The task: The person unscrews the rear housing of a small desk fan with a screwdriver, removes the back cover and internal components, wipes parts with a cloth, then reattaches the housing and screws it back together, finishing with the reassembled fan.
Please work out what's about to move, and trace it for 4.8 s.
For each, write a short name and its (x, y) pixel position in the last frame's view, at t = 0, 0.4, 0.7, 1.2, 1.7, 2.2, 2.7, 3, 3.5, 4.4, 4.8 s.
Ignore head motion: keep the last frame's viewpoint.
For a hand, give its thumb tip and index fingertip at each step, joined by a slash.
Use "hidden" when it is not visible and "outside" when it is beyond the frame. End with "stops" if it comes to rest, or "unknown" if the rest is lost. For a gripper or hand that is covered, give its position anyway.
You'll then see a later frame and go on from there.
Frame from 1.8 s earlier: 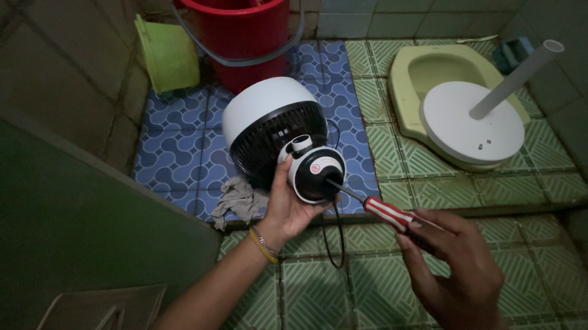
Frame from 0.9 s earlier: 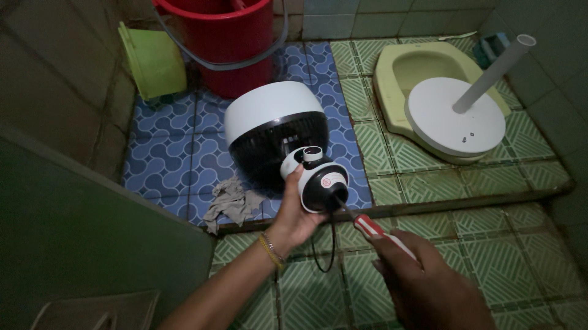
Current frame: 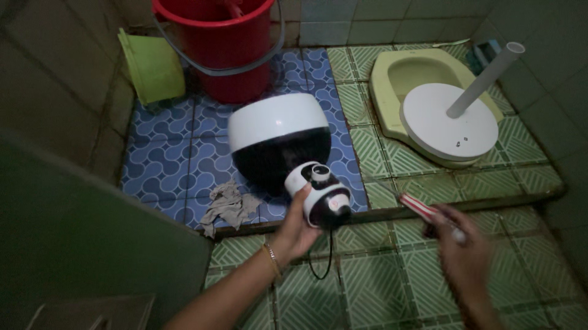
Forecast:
white and black desk fan: (287, 156) (295, 173) (297, 177) (295, 180) (295, 183) (330, 125) (319, 95) (315, 95) (311, 95) (332, 116) (335, 123)
red and white screwdriver: (423, 210) (378, 188) (372, 188) (414, 173) stops
left hand: (307, 187)/(327, 185) (318, 213)/(318, 203) (320, 222)/(317, 207) (312, 230)/(306, 224) (301, 191)/(282, 159) (299, 185)/(285, 158) (253, 133)/(281, 126) (242, 138)/(270, 125) (263, 156)/(262, 131) (253, 146)/(283, 135) (253, 144)/(282, 133)
right hand: (436, 221)/(435, 211) (378, 203)/(382, 190) (369, 205)/(373, 190) (337, 232)/(329, 216) (323, 257)/(316, 224) (326, 230)/(347, 189) (330, 212)/(356, 162) (325, 211)/(356, 156) (316, 219)/(343, 163) (329, 210)/(325, 192) (333, 205)/(332, 188)

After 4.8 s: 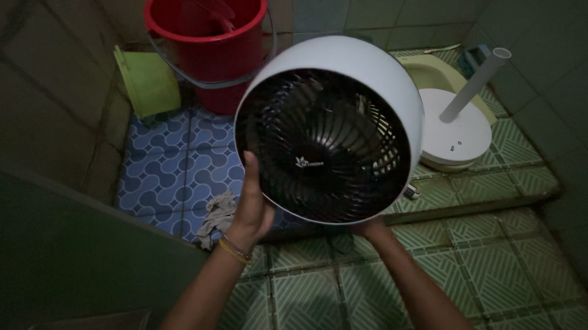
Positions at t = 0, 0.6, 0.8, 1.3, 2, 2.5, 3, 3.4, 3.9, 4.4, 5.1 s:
white and black desk fan: (329, 131) (352, 133) (352, 132) (339, 137) (337, 124) (342, 140) (308, 141) (310, 150) (306, 150) (296, 150) (297, 154)
left hand: (247, 156)/(276, 144) (265, 157)/(288, 144) (265, 155)/(291, 145) (272, 165)/(286, 153) (273, 172)/(275, 147) (266, 174)/(277, 148) (257, 161)/(275, 156) (265, 156)/(282, 159) (264, 151)/(281, 160) (257, 151)/(273, 159) (294, 202)/(284, 199)
right hand: (330, 213)/(329, 195) (345, 203)/(341, 185) (349, 197)/(348, 177) (338, 214)/(336, 192) (324, 229)/(325, 199) (333, 212)/(335, 192) (316, 229)/(327, 184) (318, 234)/(327, 190) (317, 228)/(326, 187) (315, 223)/(327, 188) (449, 160)/(455, 161)

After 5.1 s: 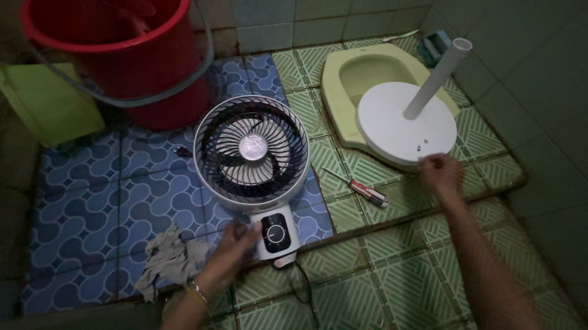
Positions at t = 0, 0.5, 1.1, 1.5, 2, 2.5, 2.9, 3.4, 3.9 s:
white and black desk fan: (254, 167) (252, 171) (253, 169) (257, 164) (245, 152) (241, 143) (235, 142) (237, 142) (241, 144)
small metal screw: (425, 141) hidden hidden hidden hidden hidden (297, 221) (295, 222) (297, 227)
left hand: (255, 224)/(246, 217) (277, 231)/(261, 219) (278, 223)/(263, 208) (275, 213)/(267, 206) (266, 185)/(276, 187) (261, 166)/(281, 173) (251, 158)/(275, 166) (254, 162)/(280, 170) (261, 166)/(285, 174)
right hand: (416, 156)/(423, 157) (422, 139)/(433, 144) (426, 139)/(430, 145) (421, 142)/(426, 145) (336, 234)/(334, 228) (312, 234)/(310, 228) (307, 223)/(303, 219) (302, 222)/(305, 219) (304, 226)/(307, 222)

